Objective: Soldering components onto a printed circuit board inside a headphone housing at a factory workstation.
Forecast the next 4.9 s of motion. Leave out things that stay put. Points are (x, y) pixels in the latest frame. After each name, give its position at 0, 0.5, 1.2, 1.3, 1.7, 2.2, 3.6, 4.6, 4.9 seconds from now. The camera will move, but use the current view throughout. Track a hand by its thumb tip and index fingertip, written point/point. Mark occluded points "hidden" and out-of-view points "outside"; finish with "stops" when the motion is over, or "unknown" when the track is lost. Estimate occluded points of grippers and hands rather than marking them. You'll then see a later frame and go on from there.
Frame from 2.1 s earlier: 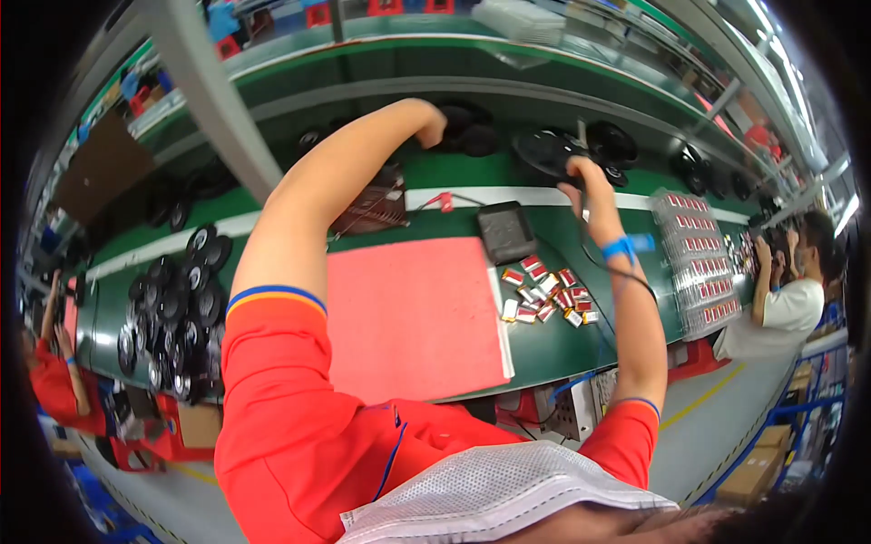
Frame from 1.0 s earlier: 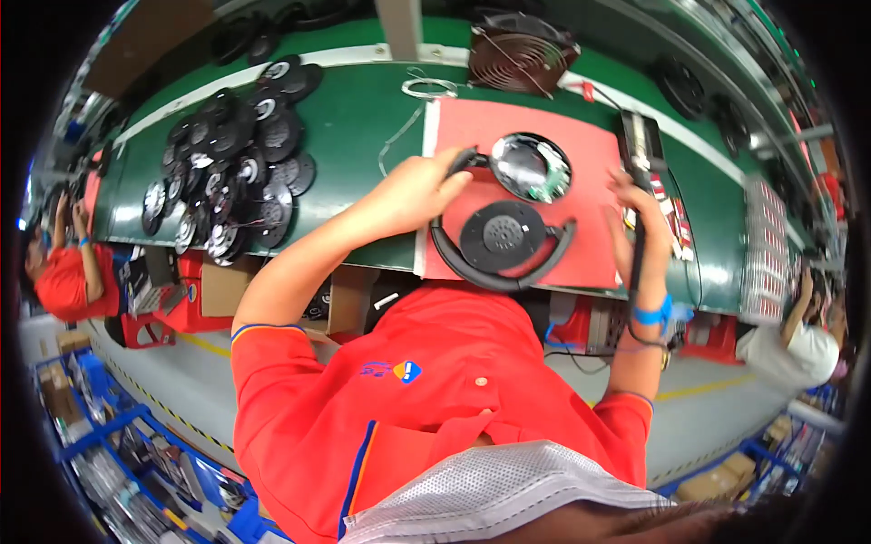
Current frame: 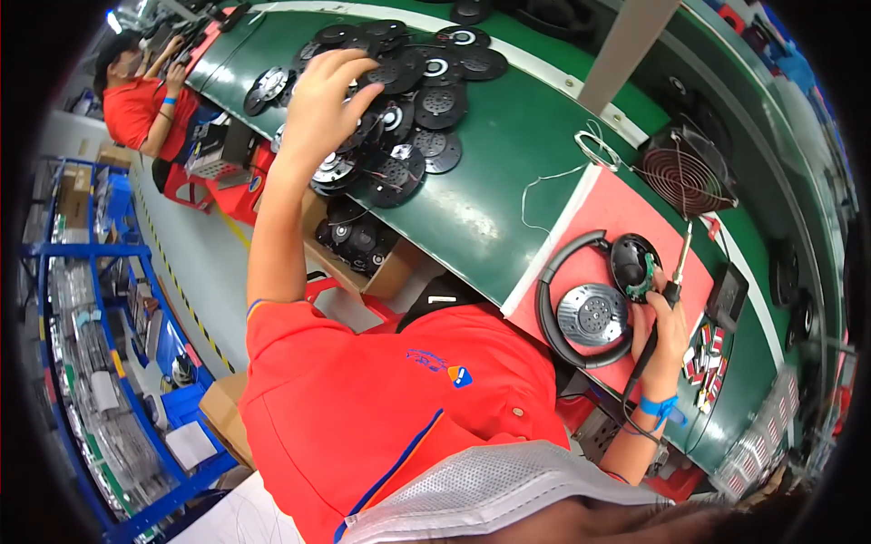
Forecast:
soldering iron: (671, 294) (676, 293) (671, 291) (669, 290) (669, 275) (695, 287) (703, 273) (693, 265) (702, 273)
round black speaker plate: hidden hidden (422, 28) (432, 22) (573, 275) (570, 297) (588, 289) stops
left hand: (376, 93)/(371, 70) (388, 148)/(375, 115) (434, 25)/(433, 24) (442, 19)/(441, 18) (575, 237)/(570, 227) (633, 289)/(633, 285) (661, 272)/(661, 268) (654, 275)/(656, 272) (655, 263)/(654, 267)
right hand: (641, 309)/(652, 295) (644, 307)/(655, 293) (641, 308)/(653, 292) (639, 306)/(650, 291) (635, 298)/(652, 280) (651, 301)/(675, 288) (650, 282)/(684, 273) (645, 281)/(677, 272) (651, 281)/(684, 274)

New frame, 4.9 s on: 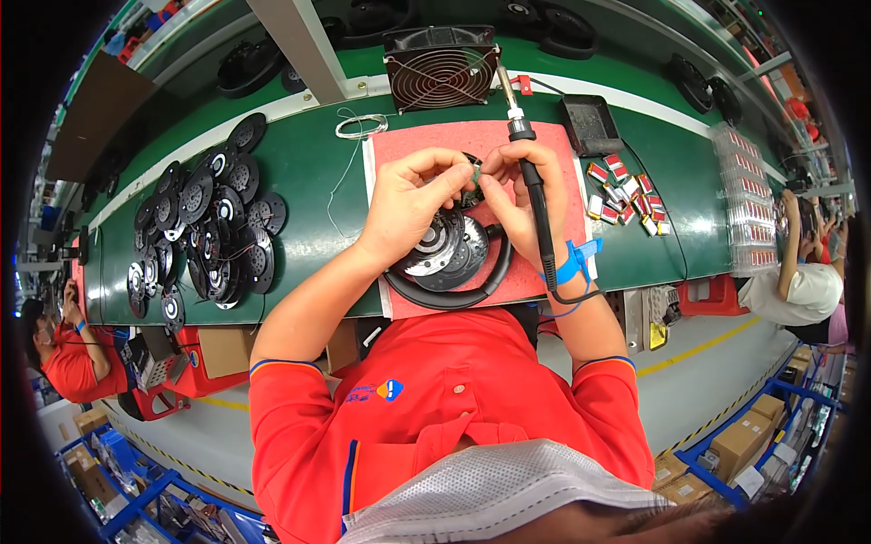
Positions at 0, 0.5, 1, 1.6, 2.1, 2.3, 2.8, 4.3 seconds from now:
soldering iron: (521, 133) (518, 133) (512, 139) (554, 158) (524, 203) (521, 201) (519, 201) (482, 127)
black headphone assembly: (450, 237) (450, 237) (450, 237) (449, 237) (448, 240) (449, 239) (449, 240) (314, 183)
left hand: (464, 169)/(472, 171) (473, 183)/(478, 177) (471, 184)/(475, 175) (455, 182)/(458, 176) (456, 184)/(455, 181) (456, 183)/(453, 180) (457, 182)/(454, 180) (341, 108)/(344, 94)
right hand: (483, 183)/(501, 150) (483, 186)/(499, 154) (480, 191)/(494, 161) (577, 205)/(554, 160) (542, 197)/(528, 203) (538, 194)/(525, 203) (535, 194)/(523, 203) (484, 124)/(474, 136)

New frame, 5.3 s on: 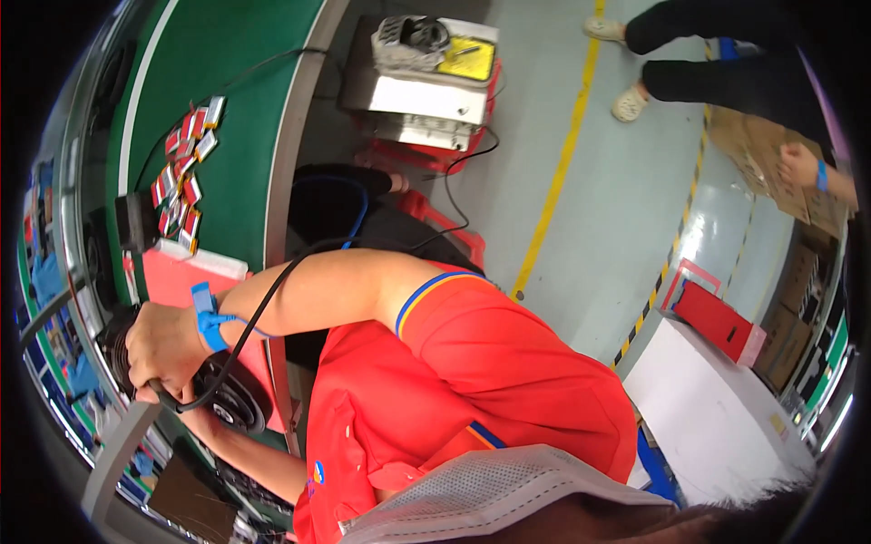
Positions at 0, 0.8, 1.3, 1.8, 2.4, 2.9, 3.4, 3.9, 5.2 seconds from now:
soldering iron: (152, 384) (173, 381) (160, 334) (168, 352) (186, 367) (187, 366) (187, 367) (187, 366) hidden
black headphone assembly: (231, 394) (242, 390) (240, 361) stops
left hand: (180, 374)/(178, 363) (195, 375)/(195, 370) (196, 347)/(199, 341) stops
right hand: (144, 396)/(159, 378) (163, 390)/(162, 381) (155, 340)/(158, 341) (154, 350)/(169, 345) (172, 373)/(192, 354) stops

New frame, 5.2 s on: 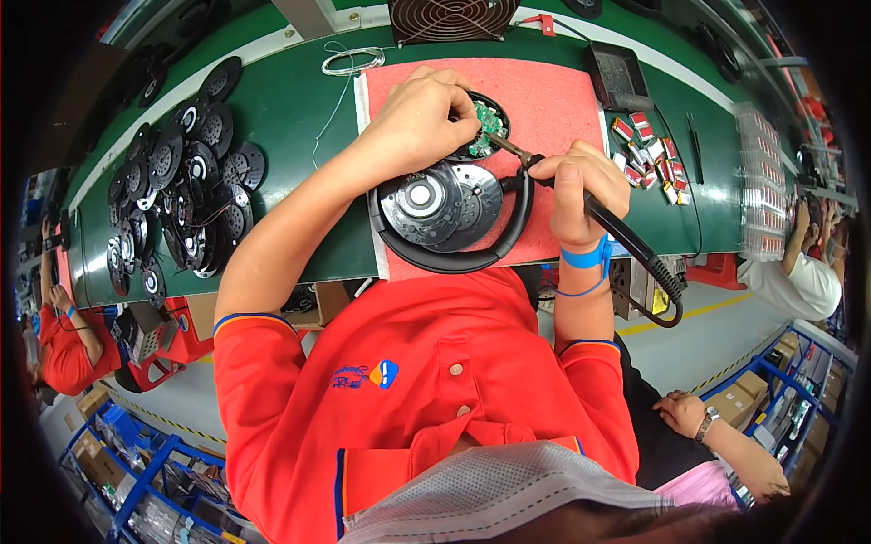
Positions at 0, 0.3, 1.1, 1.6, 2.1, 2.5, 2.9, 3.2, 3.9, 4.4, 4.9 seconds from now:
soldering iron: hidden (538, 165) (552, 164) (545, 167) (538, 168) (537, 167) (539, 168) (627, 98) hidden hidden hidden
black headphone assembly: (452, 188) (453, 187) (453, 185) (452, 185) (452, 188) (451, 187) (451, 186) (451, 190) (465, 179) (468, 169) (472, 183)
round black speaker plate: (419, 196) (419, 196) (419, 196) (419, 196) (419, 196) (419, 196) (419, 196) (419, 196) (425, 173) (431, 164) (431, 176)
left hand: (469, 125)/(462, 122) (469, 125)/(464, 125) (470, 126)/(468, 121) (468, 128)/(466, 121) (474, 130)/(469, 127) (470, 129)/(466, 126) (473, 127)/(472, 124) (469, 133)/(463, 128) (436, 265)/(428, 241) (447, 255)/(436, 232) (427, 263)/(421, 243)

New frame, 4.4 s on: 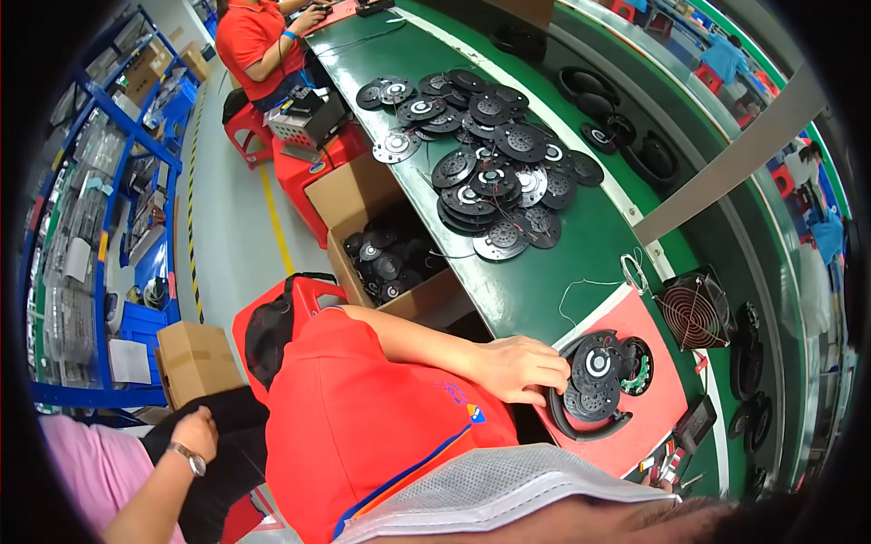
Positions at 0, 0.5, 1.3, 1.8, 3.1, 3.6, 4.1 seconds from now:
soldering iron: hidden hidden (677, 397) (673, 392) (645, 420) stops
small red and silver battery: hidden hidden (645, 391) (612, 382) hidden hidden hidden
left hand: (540, 407)/(557, 391) (541, 399)/(557, 389) (637, 379)/(643, 373) (635, 378)/(634, 375) (620, 361)/(620, 358) stops
right hand: (649, 482)/(662, 481) (653, 501)/(665, 496) (637, 393)/(663, 393) (634, 387)/(657, 388) (661, 436)/(637, 426) (659, 425)/(636, 420) (658, 425)/(634, 421)

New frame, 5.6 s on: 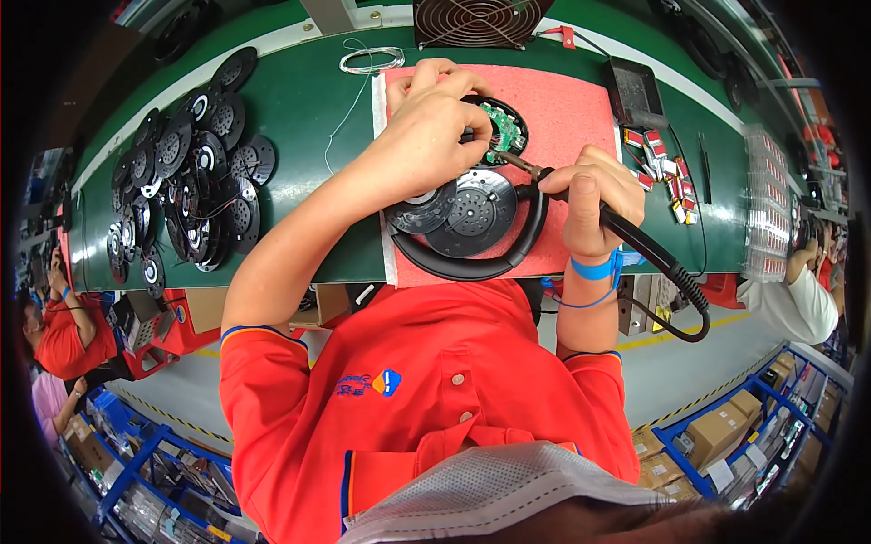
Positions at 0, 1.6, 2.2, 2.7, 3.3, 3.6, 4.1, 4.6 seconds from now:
soldering iron: hidden (705, 168) (710, 80) (672, 181) (580, 201) (577, 206) (554, 214) (575, 126)
black headphone assembly: (470, 194) (628, 113) outside outside hidden hidden hidden hidden
round black speaker plate: (419, 199) (591, 42) hidden hidden hidden hidden hidden hidden
black headphone assembly: hidden hidden (141, 107) (484, 189) (486, 204) (464, 191) stops
round black speaker plate: hidden hidden hidden hidden (192, 198) (190, 197) (186, 196) (394, 240)
left hand: (475, 145)/(474, 142) outside (94, 133)/(101, 133) (423, 176)/(414, 142) (472, 168)/(473, 147) (228, 195)/(222, 178) (177, 164)/(179, 157) (439, 160)/(445, 155)

